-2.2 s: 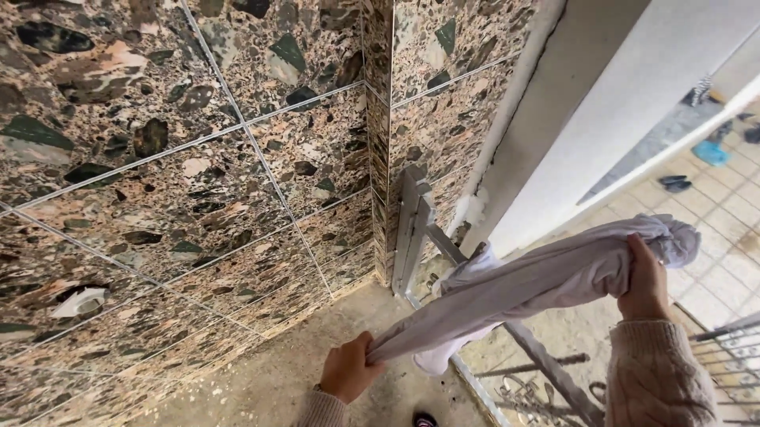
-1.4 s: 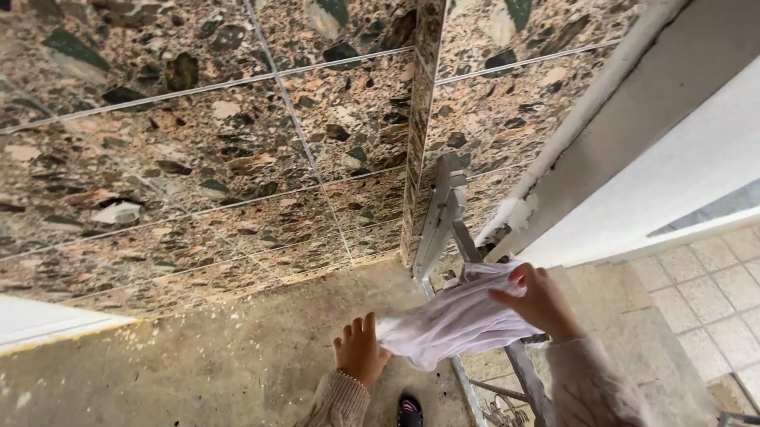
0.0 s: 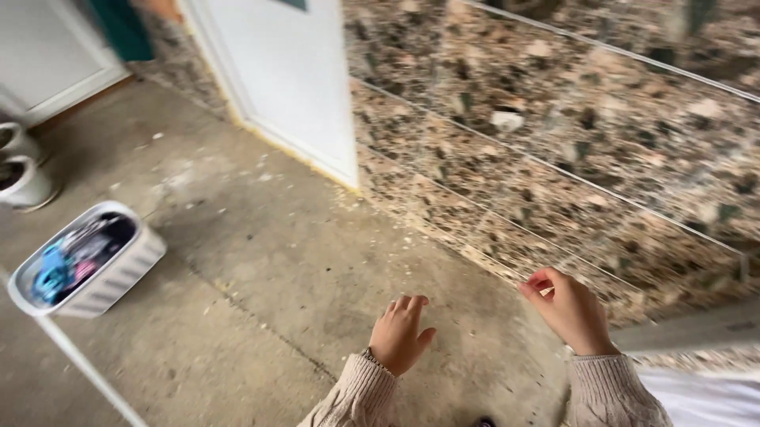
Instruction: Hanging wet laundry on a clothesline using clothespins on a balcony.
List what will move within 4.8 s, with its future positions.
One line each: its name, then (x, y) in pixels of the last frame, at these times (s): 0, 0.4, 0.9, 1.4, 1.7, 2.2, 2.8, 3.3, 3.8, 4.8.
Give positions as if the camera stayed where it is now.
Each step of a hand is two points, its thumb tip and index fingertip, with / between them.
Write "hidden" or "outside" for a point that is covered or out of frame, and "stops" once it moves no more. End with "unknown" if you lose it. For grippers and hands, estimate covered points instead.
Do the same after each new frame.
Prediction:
left hand: (433, 331)/(426, 303) (323, 340)/(312, 316) (207, 345)/(189, 332) (100, 307)/(80, 302) (71, 298)/(51, 296) outside outside outside outside outside
right hand: (520, 286)/(531, 290) (387, 265)/(398, 266) (235, 239)/(247, 240) (116, 202)/(132, 202) (69, 203)/(84, 202) outside outside outside outside outside

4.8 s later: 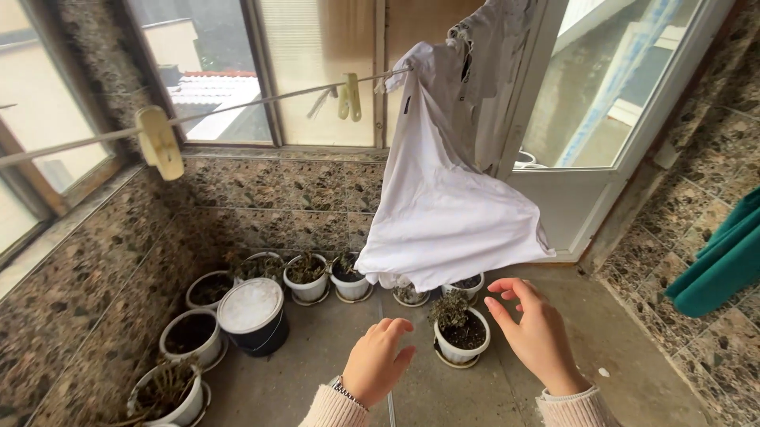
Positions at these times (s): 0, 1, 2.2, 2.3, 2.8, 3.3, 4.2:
small white underwear: (425, 65) (425, 65) (484, 74) (492, 87) (490, 185) (469, 268) (581, 390)
left hand: (411, 349)/(409, 332) (474, 153)/(467, 132) (510, 119)/(501, 94) (508, 132)/(509, 110) (522, 168)/(531, 184) (446, 208)/(445, 227) (526, 282)/(517, 314)
right hand: (490, 303)/(492, 295) (457, 102)/(447, 120) (522, 65)/(515, 58) (542, 68)/(522, 75) (514, 202)/(493, 205) (488, 278)/(497, 307) outside

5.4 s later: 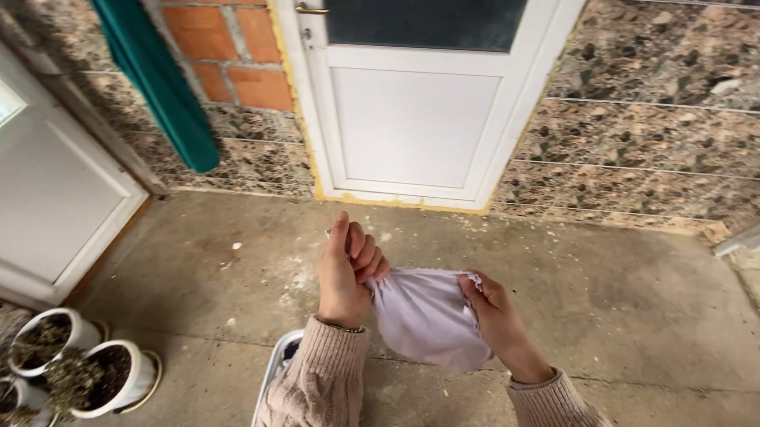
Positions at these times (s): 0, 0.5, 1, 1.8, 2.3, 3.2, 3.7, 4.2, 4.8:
small white underwear: (427, 314) (504, 277) (534, 226) (743, 326) outside outside outside outside outside
left hand: (346, 213)/(350, 257) (450, 164)/(450, 194) (503, 123)/(502, 145) outside/(759, 337) outside outside outside outside outside
right hand: (462, 277)/(458, 295) (596, 267)/(574, 262) (616, 241)/(601, 247) outside outside outside outside outside outside

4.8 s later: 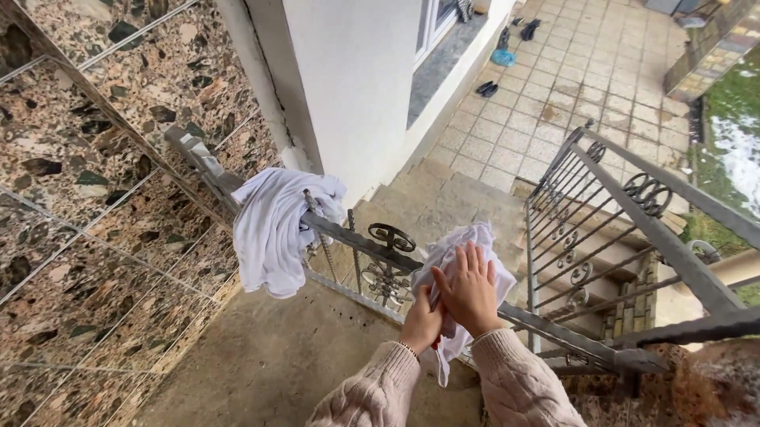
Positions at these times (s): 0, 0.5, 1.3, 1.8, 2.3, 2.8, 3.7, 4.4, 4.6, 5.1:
left hand: (448, 295)/(441, 293) (436, 319)/(430, 312) (370, 358)/(372, 356) outside outside outside unknown
right hand: (428, 269)/(457, 249) (429, 274)/(455, 246) (385, 289)/(390, 266) outside outside outside unknown

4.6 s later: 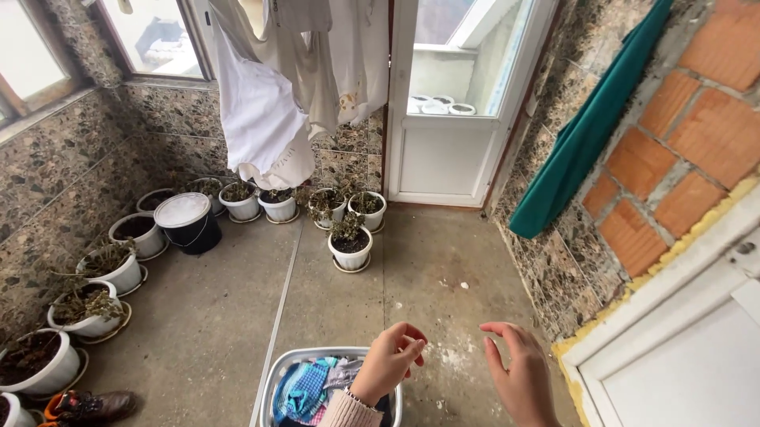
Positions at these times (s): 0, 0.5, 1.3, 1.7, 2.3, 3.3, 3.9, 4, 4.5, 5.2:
white undershirt: (259, 113) (259, 113) (259, 113) (259, 113) (259, 113) (259, 113) (211, 79) (211, 80) (219, 96) (249, 127)
left hand: (424, 340)/(424, 345) (408, 265)/(409, 269) (409, 188)/(410, 192) (399, 164)/(399, 168) (323, 115)/(324, 119) (237, 48)/(220, 49) (209, 20)/(193, 27) (202, 22)/(196, 28) (202, 52)/(202, 56) (233, 75)/(243, 75)
right hand: (488, 343)/(484, 331) (457, 254)/(452, 248) (437, 171)/(432, 170) (418, 160)/(412, 158) (346, 110)/(340, 107) (253, 34)/(245, 31) outside outside outside (224, 65)/(228, 77)

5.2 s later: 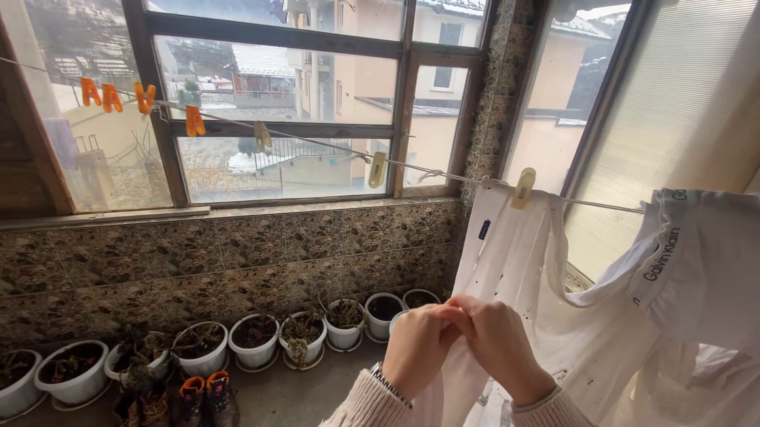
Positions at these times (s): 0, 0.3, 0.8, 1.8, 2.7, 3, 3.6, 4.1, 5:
white undershirt: (451, 385) (436, 407) outside outside outside hidden hidden hidden hidden
left hand: (456, 326)/(469, 339) (408, 378)/(422, 365) outside outside unknown
right hand: (444, 307)/(448, 322) (412, 359)/(446, 378) outside outside unknown

